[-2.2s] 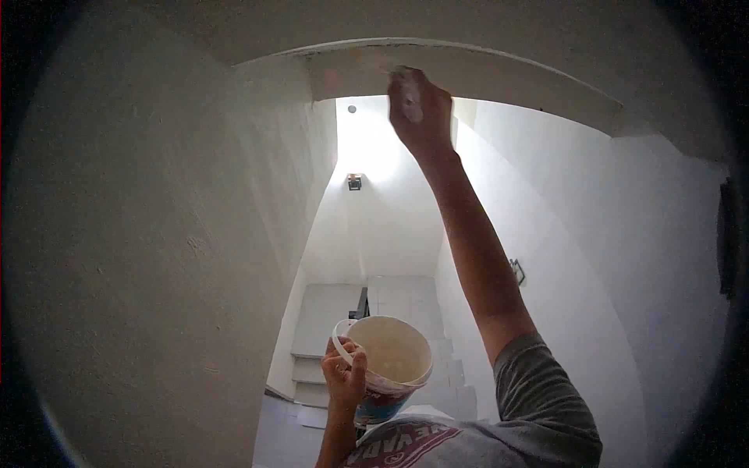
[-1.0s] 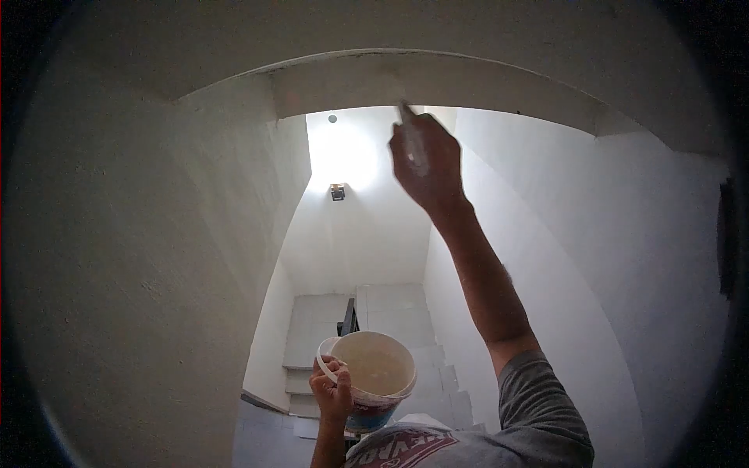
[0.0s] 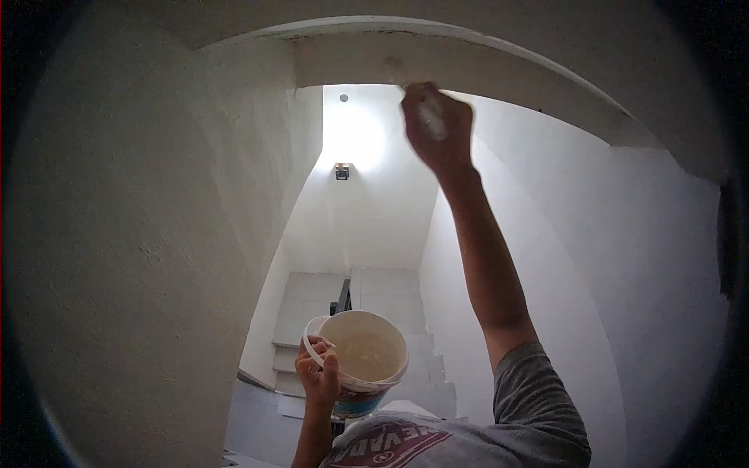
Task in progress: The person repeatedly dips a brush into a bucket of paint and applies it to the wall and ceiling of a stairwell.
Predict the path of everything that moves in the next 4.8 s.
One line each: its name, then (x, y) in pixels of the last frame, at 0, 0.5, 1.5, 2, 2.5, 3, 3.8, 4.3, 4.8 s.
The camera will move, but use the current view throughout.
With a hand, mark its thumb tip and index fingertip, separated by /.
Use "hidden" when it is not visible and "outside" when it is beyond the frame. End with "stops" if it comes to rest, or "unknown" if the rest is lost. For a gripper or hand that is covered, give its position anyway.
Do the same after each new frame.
paint-covered paintbrush: (414, 94) (375, 105) (371, 96) (415, 89) (410, 86) (523, 100) (392, 77) (405, 84) (408, 82)
right hand: (404, 100)/(405, 97) (374, 113)/(375, 105) (373, 104)/(377, 90) (415, 95)/(420, 92) (412, 90)/(413, 93) (508, 102)/(509, 99) (391, 102)/(391, 87) (409, 94)/(409, 88) (408, 93)/(412, 83)

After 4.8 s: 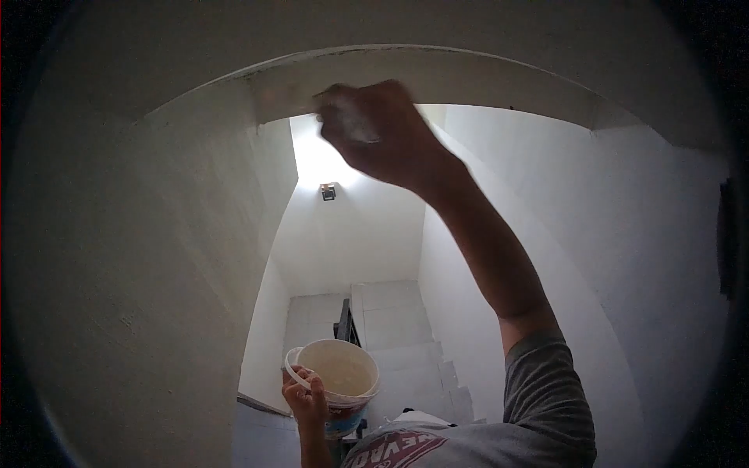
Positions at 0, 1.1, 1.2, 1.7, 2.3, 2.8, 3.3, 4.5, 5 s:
white plastic paint bucket: (336, 383) (334, 385) (335, 386) (335, 386) (335, 387) (336, 386) (337, 384) (364, 374) (398, 391)
paint-covered paintbrush: (329, 108) (425, 101) (340, 104) (486, 103) (517, 79) (472, 74) (410, 110) (465, 158) (439, 145)
left hand: (316, 375)/(319, 385) (314, 376)/(314, 383) (315, 377)/(315, 384) (316, 376)/(316, 382) (314, 377)/(316, 386) (315, 378)/(315, 387) (314, 377)/(315, 384) (340, 385)/(335, 397) (378, 407)/(372, 418)
right hand: (330, 119)/(335, 107) (421, 108)/(425, 99) (352, 129)/(344, 109) (467, 103)/(473, 98) (486, 83)/(488, 74) (471, 75)/(476, 74) (409, 123)/(402, 102) (464, 167)/(467, 164) (439, 162)/(439, 147)

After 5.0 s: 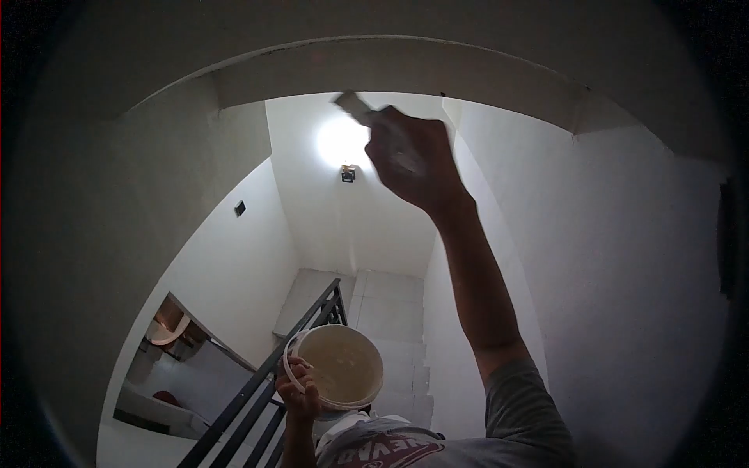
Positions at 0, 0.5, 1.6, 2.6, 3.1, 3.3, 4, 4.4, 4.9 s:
white plastic paint bucket: (337, 369) (331, 368) (297, 349) (290, 351) (274, 351) (273, 347) (278, 351) (278, 354) (269, 359)
paint-covered paintbrush: (372, 122) (388, 237) (321, 343) (330, 301) (425, 135) (514, 151) (531, 156) (425, 153) (380, 169)
left hand: (312, 379)/(308, 390) (299, 385)/(302, 391) (285, 369)/(280, 374) (251, 363)/(260, 360) (249, 358)/(249, 344) (247, 356)/(245, 340) (251, 356)/(252, 339) (248, 361)/(252, 345) (245, 368)/(244, 351)
right hand: (373, 139)/(372, 123) (405, 248)/(405, 245) (351, 318)/(334, 336) (374, 308)/(351, 305) (432, 145)/(433, 131) (517, 163)/(513, 154) (523, 168)/(523, 162) (427, 171)/(430, 164) (385, 180)/(388, 180)

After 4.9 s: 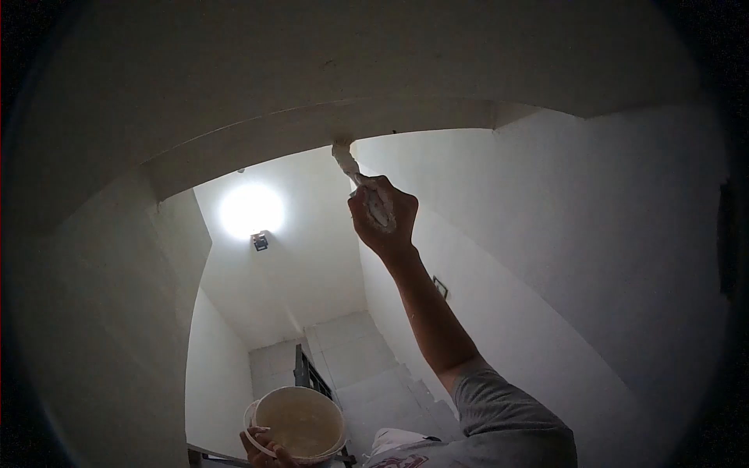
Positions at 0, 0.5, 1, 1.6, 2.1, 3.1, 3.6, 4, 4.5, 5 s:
paint-covered paintbrush: (357, 178) (391, 165) (460, 133) (408, 132) (377, 134) (303, 175) (352, 164) (345, 162) (462, 133) (287, 417)
left hand: (281, 445)/(265, 431) (288, 451)/(264, 431) (277, 446)/(277, 445) (284, 444)/(281, 445) (285, 446)/(277, 450) (279, 438)/(279, 448) (278, 435)/(272, 442) (278, 433)/(273, 438) (281, 436)/(272, 441) (291, 444)/(286, 446)
right hand: (364, 187)/(368, 186) (397, 180)/(396, 174) (443, 138)/(442, 134) (397, 138)/(393, 138) (372, 141)/(370, 139) (315, 185)/(314, 179) (360, 176)/(362, 161) (359, 173)/(357, 162) (451, 137)/(455, 136) (303, 428)/(296, 421)

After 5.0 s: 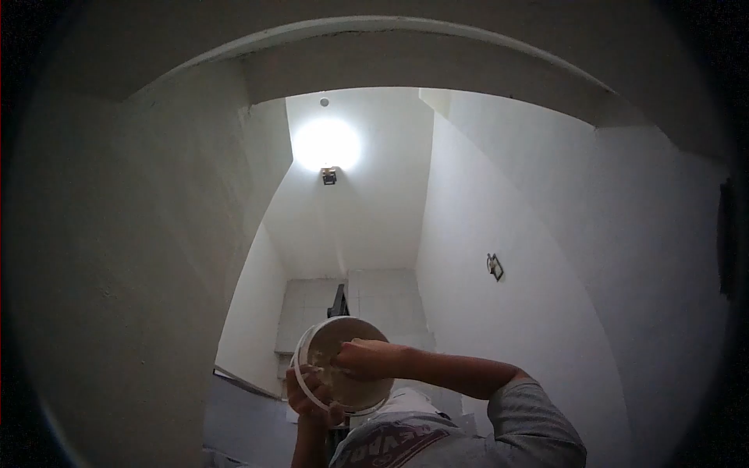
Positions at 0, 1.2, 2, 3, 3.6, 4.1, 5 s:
white plastic paint bucket: (345, 365) (342, 357) (358, 368) (360, 374) (352, 371) (361, 365) (435, 327)
paint-covered paintbrush: (332, 362) (383, 356) (597, 154) (602, 136) (560, 120) (573, 123) (560, 139)
left hand: (338, 395)/(328, 395) (334, 389)/(327, 383) (333, 393)/(327, 396) (336, 393)/(330, 395) (330, 386)/(323, 387) (350, 385)/(331, 372) (418, 333)/(404, 341)
right hand: (346, 377)/(340, 368) (399, 351)/(400, 357) (609, 181)/(604, 185) (600, 130)/(597, 133) (561, 118)/(557, 121) (567, 128)/(569, 124) (557, 151)/(558, 147)

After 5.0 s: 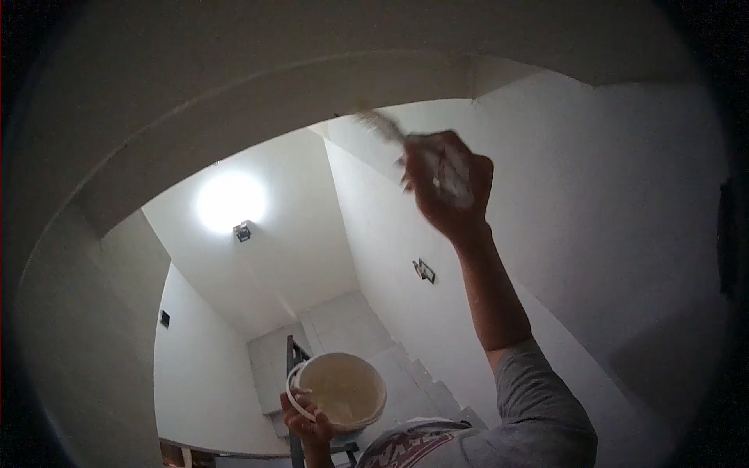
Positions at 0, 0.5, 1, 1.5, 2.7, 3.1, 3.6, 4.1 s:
white plastic paint bucket: (341, 393) (325, 383) (321, 380) (321, 377) (338, 394) (334, 407) (326, 408) (323, 409)
paint-covered paintbrush: (406, 143) (325, 390) (366, 369) (377, 374) (394, 262) (403, 151) (336, 178) (296, 187)
left hand: (321, 407)/(315, 413) (336, 407)/(324, 407) (314, 410)/(310, 410) (302, 407)/(308, 408) (303, 405)/(304, 409) (303, 420)/(307, 423) (294, 418)/(292, 416) (297, 420)/(291, 420)
right hand: (405, 163)/(406, 155) (341, 395)/(334, 388) (386, 367)/(382, 372) (400, 374)/(393, 370) (444, 278)/(421, 273) (433, 175)/(420, 164) (380, 202)/(362, 192) (338, 205)/(323, 196)

